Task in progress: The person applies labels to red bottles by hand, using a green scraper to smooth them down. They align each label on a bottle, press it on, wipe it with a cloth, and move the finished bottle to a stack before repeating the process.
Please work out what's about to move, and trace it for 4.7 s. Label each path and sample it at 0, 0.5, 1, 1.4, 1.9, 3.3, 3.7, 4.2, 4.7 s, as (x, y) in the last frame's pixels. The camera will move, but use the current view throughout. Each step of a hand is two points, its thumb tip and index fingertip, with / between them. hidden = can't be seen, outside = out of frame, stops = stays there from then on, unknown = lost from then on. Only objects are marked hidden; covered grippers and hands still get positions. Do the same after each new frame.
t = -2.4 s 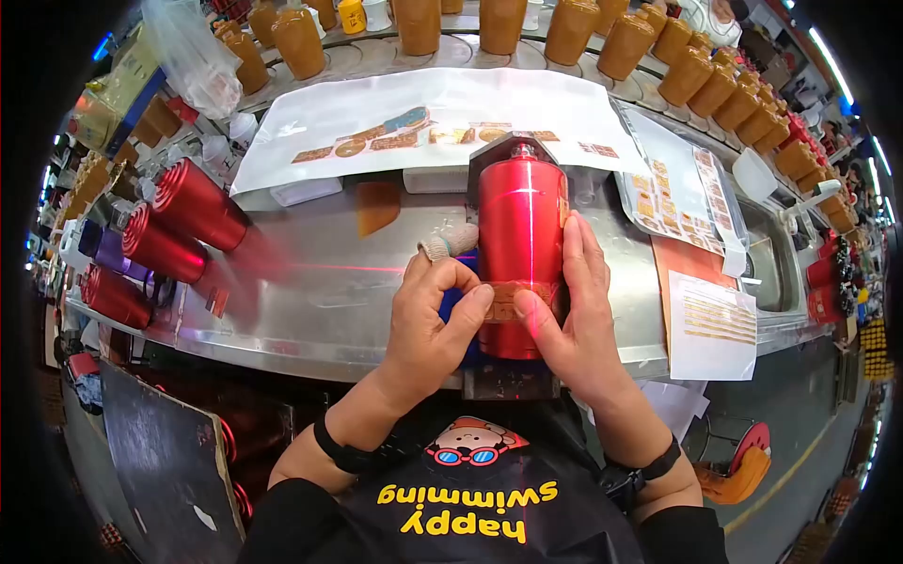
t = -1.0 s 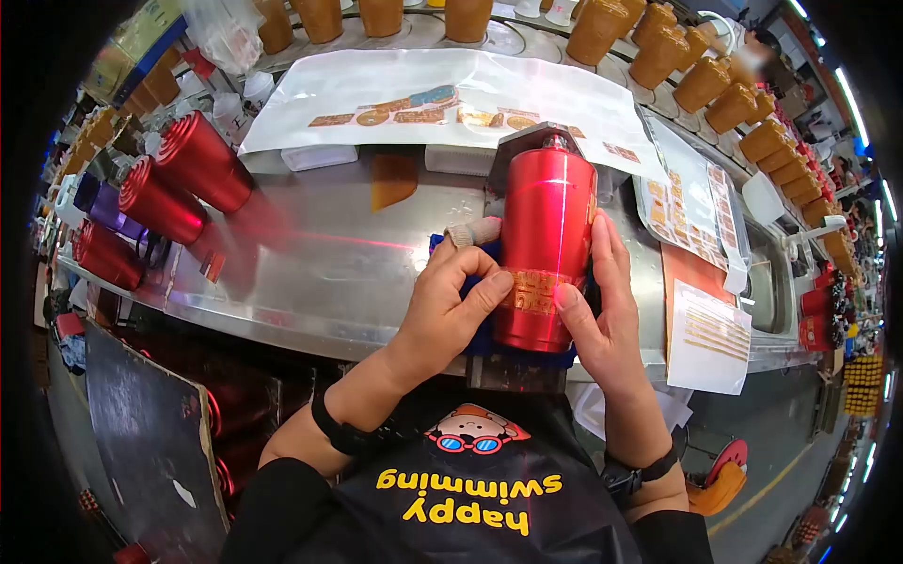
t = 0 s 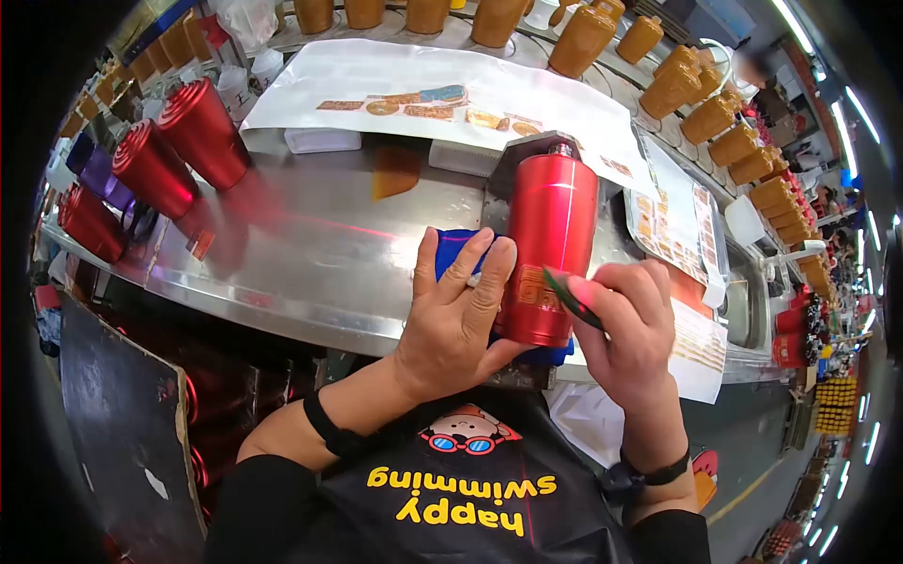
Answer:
green scraper: (569, 298) (608, 297) (589, 321) (604, 320) (618, 311) (587, 325) (714, 319) hidden hidden
left hand: (517, 342)/(503, 242) (533, 344)/(513, 237) (536, 344)/(515, 241) (537, 369)/(534, 264) (593, 244)/(609, 198) (528, 349)/(507, 241) (476, 258)/(504, 188) unknown
right hand: (578, 319)/(578, 284) (612, 278)/(611, 274) (593, 300)/(593, 296) (603, 301)/(606, 298) (621, 293)/(623, 289) (589, 333)/(606, 321) (735, 313)/(744, 268) unknown

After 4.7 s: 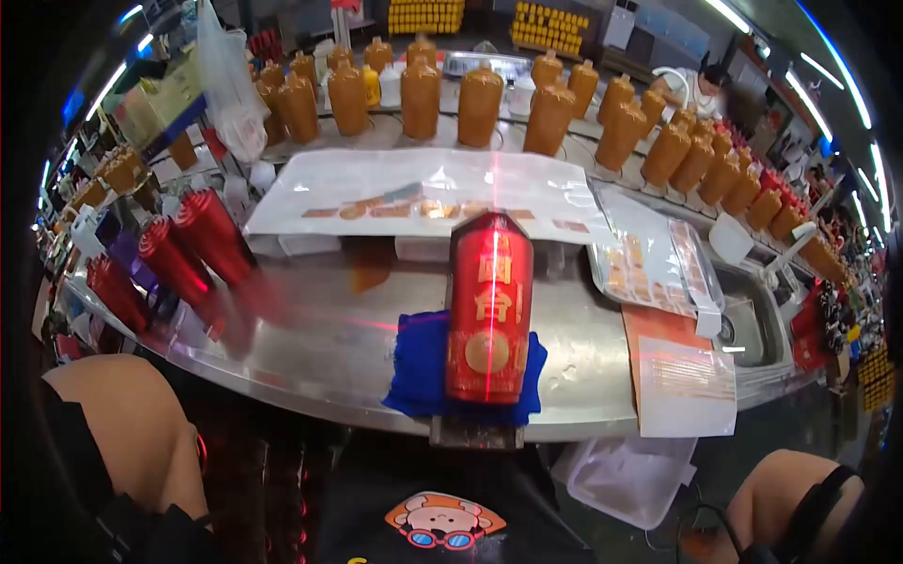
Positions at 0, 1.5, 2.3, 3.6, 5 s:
green scraper: hidden (515, 382) (562, 367) (526, 363) (525, 354)
left hand: outside/(228, 450) (419, 410)/(389, 295) (485, 398)/(454, 315) (484, 397)/(470, 321) (482, 399)/(440, 309)

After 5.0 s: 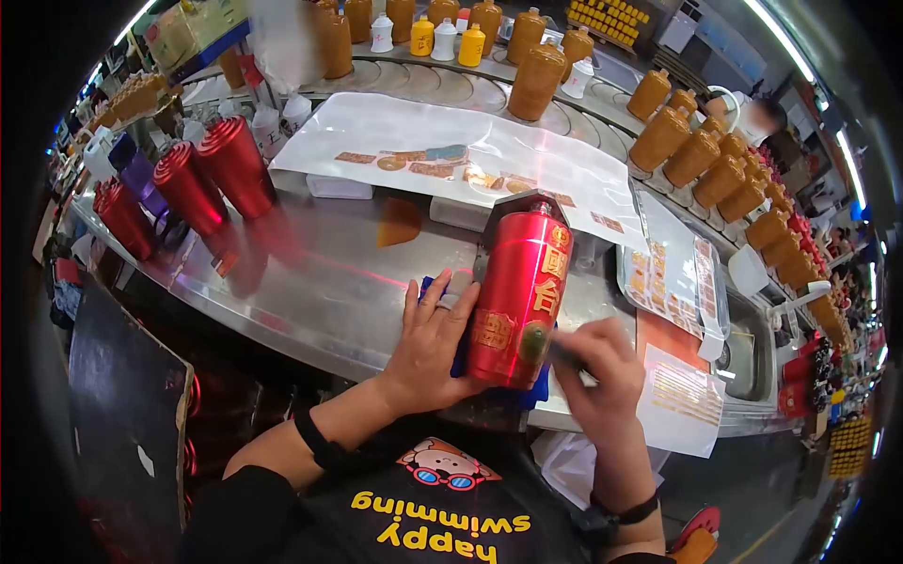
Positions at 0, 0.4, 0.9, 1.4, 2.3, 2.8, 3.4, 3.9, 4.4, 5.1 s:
red bottle with gold lettering: (519, 296) (519, 292) (519, 296) (522, 296) (524, 293) (543, 311) (539, 309) (545, 311) (524, 297) (522, 297)
green scraper: (553, 348) (508, 394) (529, 408) (549, 387) (579, 375) hidden hidden (622, 402) (579, 368) (581, 378)
thin gold label strip: hidden hidden hidden hidden hidden hidden hidden (549, 421) (515, 386) (519, 383)
left hand: (497, 381)/(474, 284) (498, 379)/(472, 283) (503, 385)/(479, 280) (508, 387)/(483, 281) (513, 395)/(503, 295) (508, 393)/(485, 292) (500, 376)/(491, 297) (537, 421)/(557, 350) (489, 373)/(474, 364) (493, 372)/(469, 336)
right hand: (542, 368)/(553, 341) (522, 405)/(515, 388) (528, 414)/(525, 391) (543, 396)/(554, 370) (578, 373)/(587, 357) (682, 434)/(683, 415) (674, 416)/(677, 415) (571, 440)/(580, 435) (538, 396)/(546, 394) (546, 393)/(552, 393)

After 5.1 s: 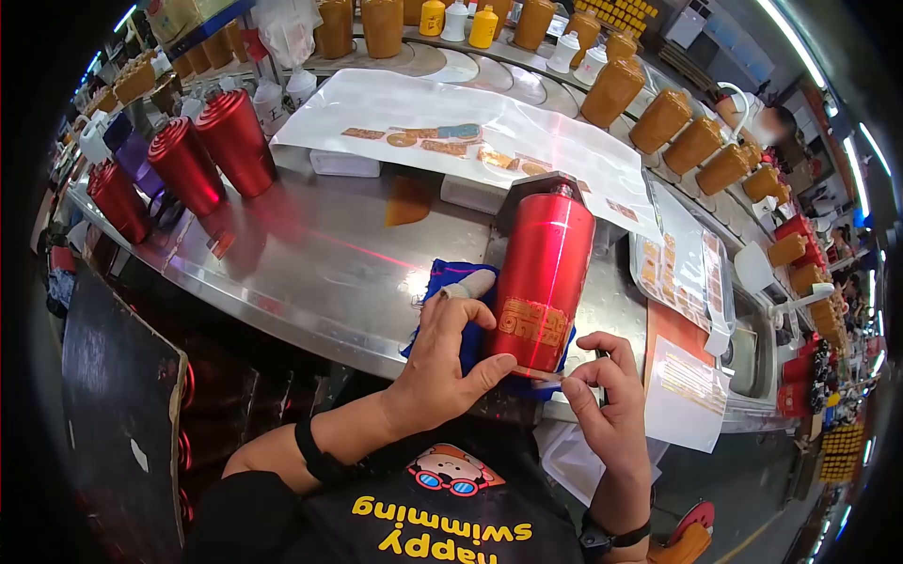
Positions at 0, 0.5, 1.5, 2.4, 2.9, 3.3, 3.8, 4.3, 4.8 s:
green scraper: (601, 369) (605, 372) hidden (602, 391) (601, 390) (605, 390) stops
thin gold label strip: (538, 374) (541, 377) (540, 379) (544, 380) (558, 383) stops
left hand: (511, 362)/(485, 323) (515, 365)/(489, 321) (489, 392)/(500, 394) (478, 383)/(491, 381) (517, 403)/(539, 403) (523, 400)/(542, 405) (516, 399)/(533, 400) (517, 398)/(533, 399) (520, 400)/(542, 405)
right hand: (564, 384)/(570, 384) (571, 387)/(576, 387) (566, 391)/(573, 387) (573, 396)/(580, 395) (571, 394)/(577, 391) (576, 391)/(581, 390) (581, 393)/(591, 396) stops

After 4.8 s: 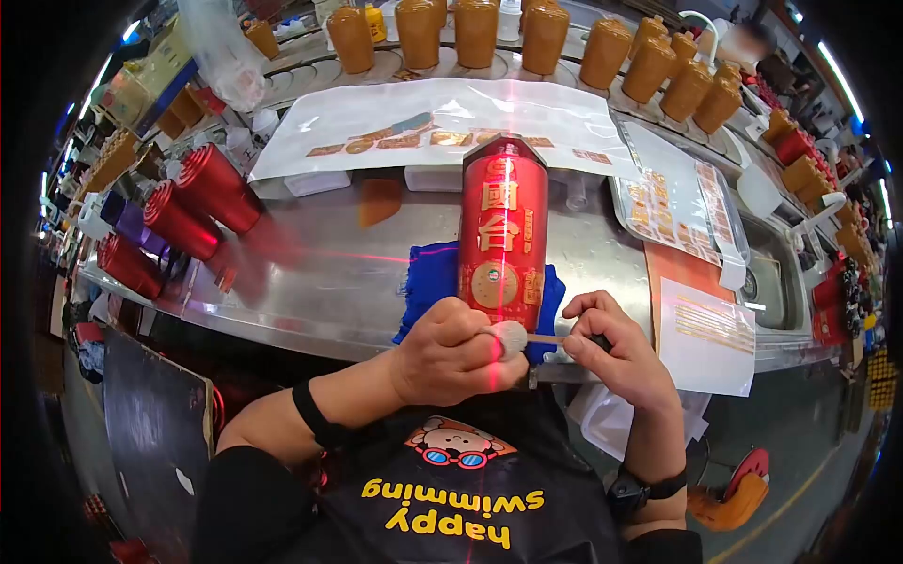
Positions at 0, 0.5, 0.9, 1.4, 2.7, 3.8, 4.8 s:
green scraper: (598, 341) (596, 340) (593, 341) (590, 341) (582, 339) hidden (554, 358)
thin gold label strip: (540, 338) (545, 337) (545, 337) (539, 336) (536, 336) (523, 336) (505, 334)
left hand: (501, 364)/(517, 365) (504, 365)/(519, 368) (510, 365)/(524, 371) (502, 365)/(512, 363) (500, 363)/(515, 366) (495, 363)/(504, 360) (488, 325)/(471, 285)
right hand: (566, 347)/(578, 350) (565, 344)/(575, 346) (561, 344)/(570, 344) (556, 344)/(566, 345) (549, 344)/(558, 345) (543, 343)/(553, 345) (557, 347)/(547, 318)

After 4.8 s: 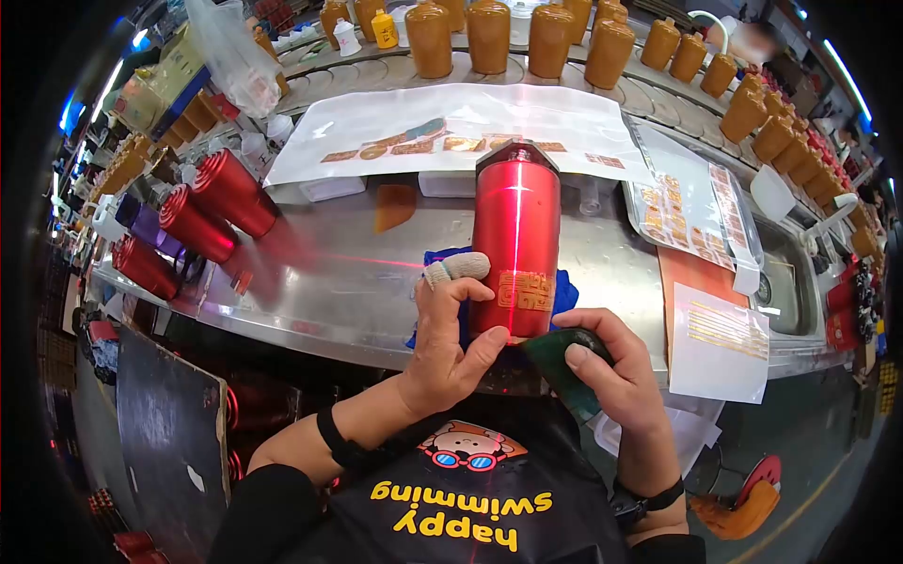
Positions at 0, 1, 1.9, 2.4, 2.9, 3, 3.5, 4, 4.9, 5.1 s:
green scraper: (564, 364) (563, 364) (567, 364) (581, 362) (508, 354) (513, 355) (525, 361) (526, 362) (532, 364) (545, 368)
left hand: (499, 331)/(483, 291) (501, 332)/(489, 293) (486, 340)/(477, 310) (512, 371)/(518, 365) (482, 347)/(495, 306) (490, 335)/(507, 283) (498, 344)/(479, 276) (508, 332)/(488, 254) (517, 341)/(489, 251) (504, 343)/(466, 254)
right hand: (568, 353)/(558, 324) (569, 349)/(558, 323) (572, 349)/(561, 323) (580, 351)/(580, 323) (538, 379)/(522, 366) (536, 377)/(523, 365) (544, 379)/(534, 370) (548, 380)/(535, 371) (558, 381)/(546, 369) (569, 382)/(558, 368)

